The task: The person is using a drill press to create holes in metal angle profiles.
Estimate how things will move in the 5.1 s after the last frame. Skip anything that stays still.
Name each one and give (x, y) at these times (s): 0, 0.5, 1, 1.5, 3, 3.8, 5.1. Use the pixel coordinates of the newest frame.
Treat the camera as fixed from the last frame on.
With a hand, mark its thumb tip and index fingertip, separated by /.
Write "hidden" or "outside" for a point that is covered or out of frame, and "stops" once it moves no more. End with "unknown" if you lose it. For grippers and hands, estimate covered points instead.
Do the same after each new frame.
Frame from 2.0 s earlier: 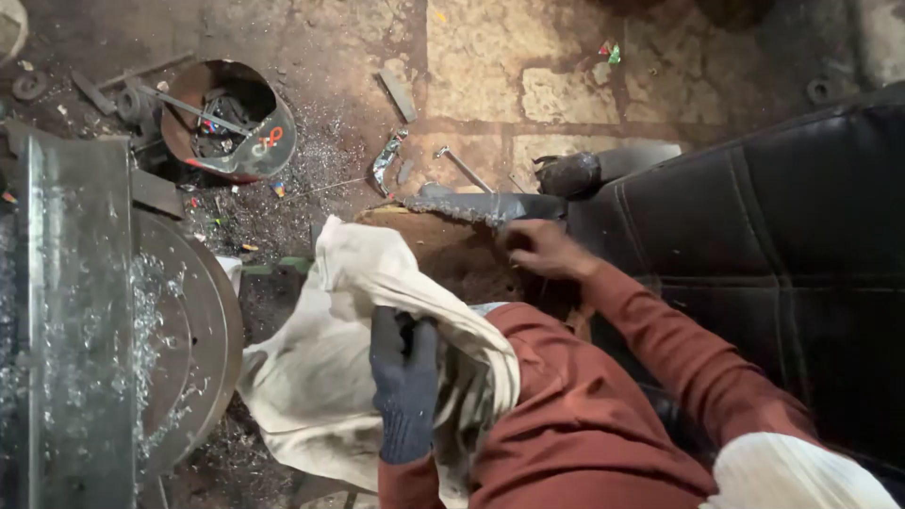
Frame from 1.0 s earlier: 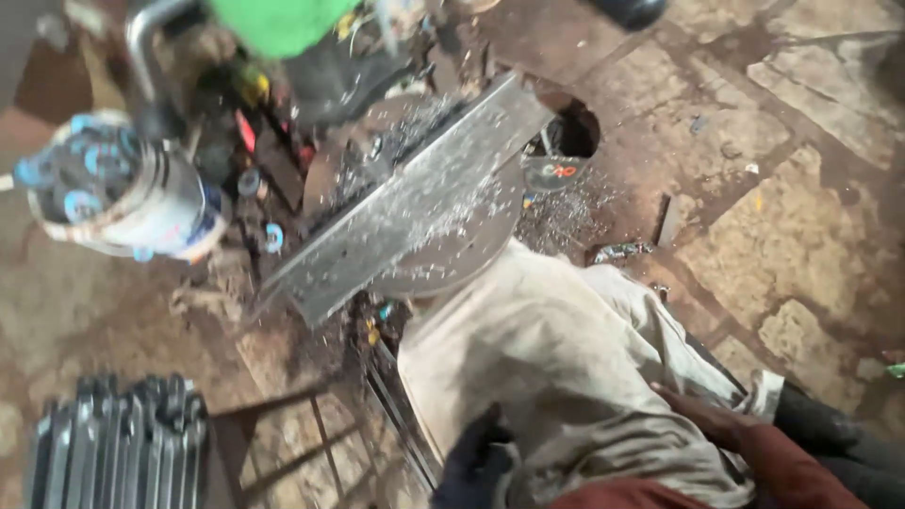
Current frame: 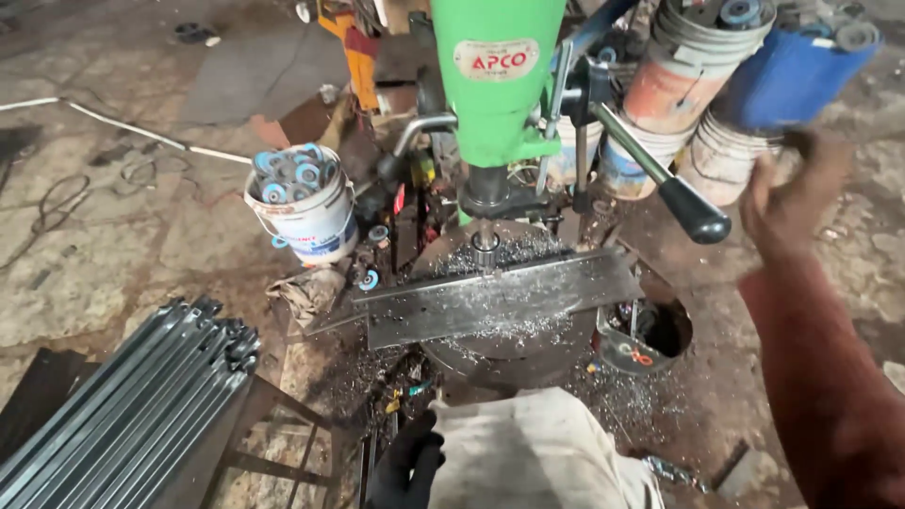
steel drill press feed lever with black grip: (658, 173) (658, 173) (637, 148) (617, 188) (632, 137) (656, 138) hidden
left hand: (431, 451)/(426, 419) (442, 428)/(434, 405) (439, 411)/(433, 388) (453, 396)/(450, 375) (536, 142)/(532, 140) (540, 130)/(537, 142) (192, 446)/(127, 448)
right hand: (768, 161)/(786, 144) (679, 166)/(673, 98) (647, 176)/(671, 169) (606, 219)/(608, 209) (632, 168)/(651, 147) (645, 168)/(673, 155) unknown

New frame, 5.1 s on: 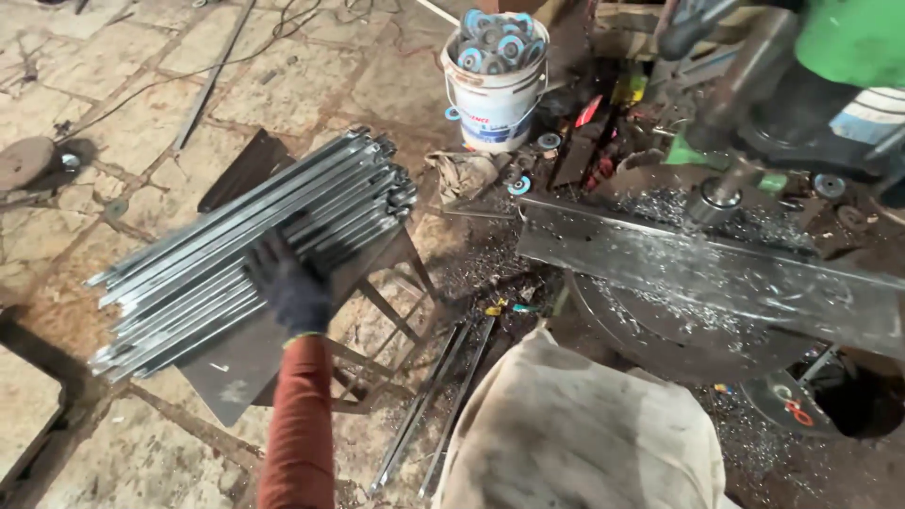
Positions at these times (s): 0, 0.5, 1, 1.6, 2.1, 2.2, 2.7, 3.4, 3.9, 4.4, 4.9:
long narrow steel profile: hidden (268, 260) (325, 212) (531, 222) (524, 199) (526, 201) (497, 202) (503, 201) (623, 185) stops
left hand: (313, 250)/(270, 227) (273, 229)/(265, 237) (301, 234)/(303, 216) (534, 228)/(540, 225) (525, 215)/(514, 177) (524, 217)/(502, 155) (493, 224)/(494, 194) (501, 224)/(500, 198) outside unknown

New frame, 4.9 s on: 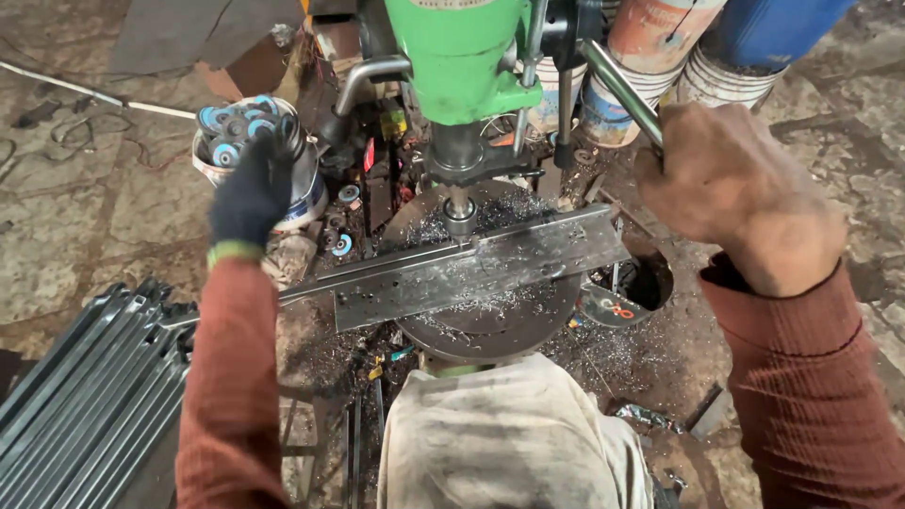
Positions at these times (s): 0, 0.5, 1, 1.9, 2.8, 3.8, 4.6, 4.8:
steel drill press feed lever with black grip: (641, 116) (638, 111) (633, 119) (618, 126) (620, 136) (621, 150) (593, 141) (583, 130)
left hand: (292, 162)/(280, 141) (331, 287)/(323, 277) (327, 287)/(317, 277) (327, 287)/(318, 279) (329, 290)/(320, 281) (328, 293)/(321, 291) (338, 291)/(326, 290) (337, 293)/(329, 297)
right hand: (657, 161)/(679, 162) (658, 160)/(677, 170) (641, 163)/(660, 135) (629, 175)/(646, 154) (622, 182)/(646, 165) (615, 197)/(636, 193) (578, 169)/(588, 178) (569, 149)/(571, 154)

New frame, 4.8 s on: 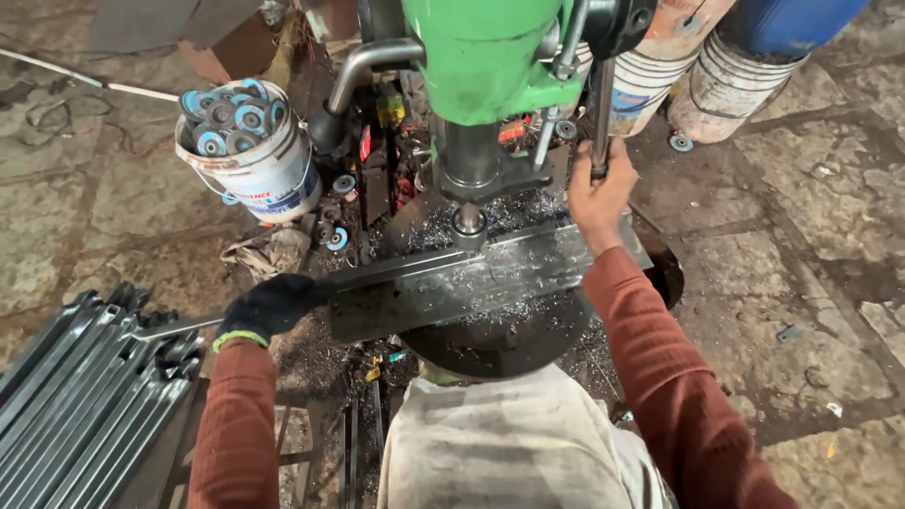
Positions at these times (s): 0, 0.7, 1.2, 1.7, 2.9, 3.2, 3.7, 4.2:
steel drill press feed lever with black grip: (601, 127) (604, 115) (599, 100) (620, 153) (702, 143) (692, 146) (690, 136) (696, 130)
long narrow steel profile: (311, 290) (309, 290) (315, 294) (303, 291) (380, 281) (383, 277) stops
left hand: (329, 293)/(320, 295) (328, 294)/(320, 291) (332, 294)/(321, 297) (322, 293)/(309, 294) (363, 301)/(310, 254) (326, 308)/(303, 290) (335, 298)/(310, 286) (345, 296)/(315, 290)
right hand: (585, 147)/(587, 153) (586, 131)/(588, 140) (576, 106)/(579, 101) (607, 195)/(627, 203) (703, 181)/(718, 174) (692, 182)/(716, 184) (705, 178)/(719, 196) (708, 171)/(748, 195)

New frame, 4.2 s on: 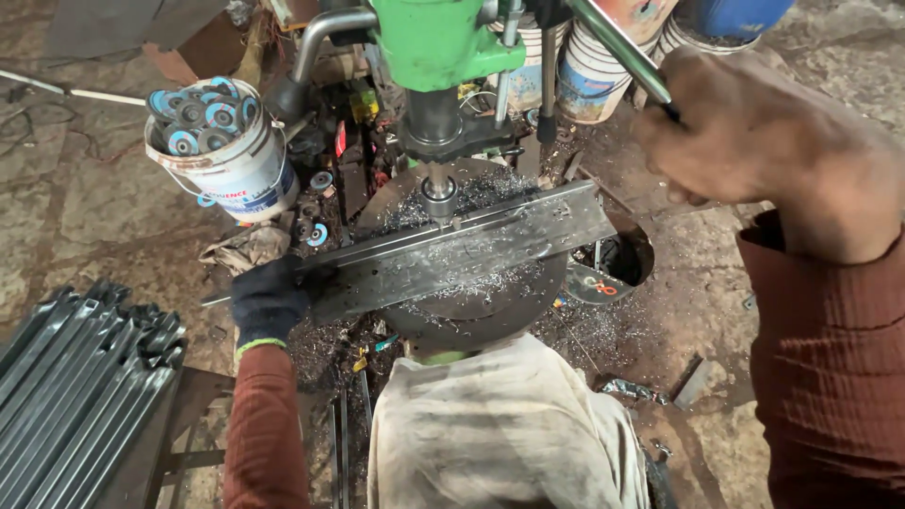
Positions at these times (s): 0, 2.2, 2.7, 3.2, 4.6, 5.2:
steel drill press feed lever with black grip: (643, 73) hidden hidden (609, 104) (552, 117) (543, 98)
long narrow steel profile: (368, 249) (404, 252) (407, 254) (405, 248) (359, 270) (367, 270)
left hand: (334, 275)/(304, 272) (346, 275)/(318, 278) (335, 279)/(316, 271) (315, 278)/(306, 264) (314, 297)/(282, 294) (314, 298)/(284, 288)

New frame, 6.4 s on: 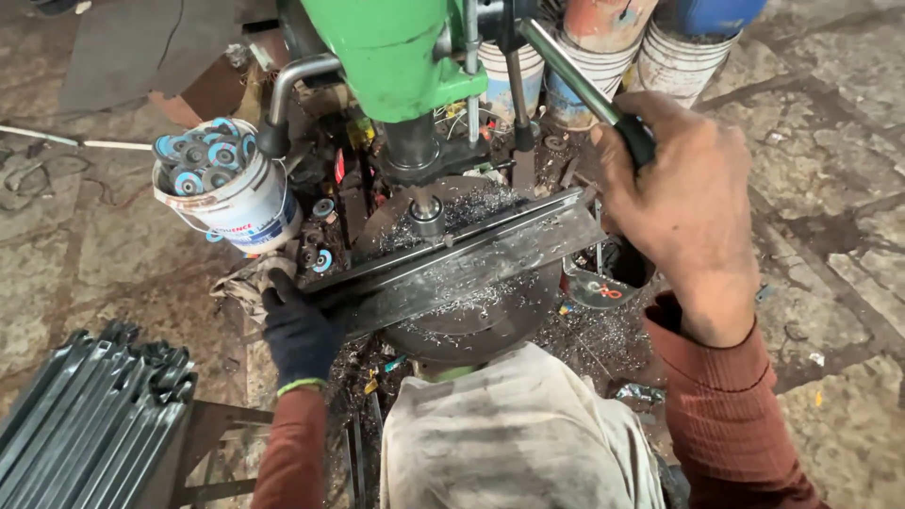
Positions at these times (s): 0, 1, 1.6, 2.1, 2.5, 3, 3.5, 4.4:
steel drill press feed lever with black grip: (594, 99) (595, 91) (599, 76) (594, 85) (582, 100) (575, 111) (586, 119) (574, 134)
left hand: (357, 306)/(266, 274) (347, 295)/(306, 298) (347, 296)/(308, 292) (349, 296)/(308, 301) (349, 293)/(307, 297) (351, 298)/(309, 299) (357, 299)/(306, 294) (358, 305)/(311, 302)
right hand: (606, 133)/(616, 111) (609, 120)/(625, 113) (630, 111)/(661, 121) (624, 125)/(656, 142) (604, 145)/(632, 151) (598, 155)/(614, 132) (599, 163)/(613, 156) (587, 183)/(603, 172)

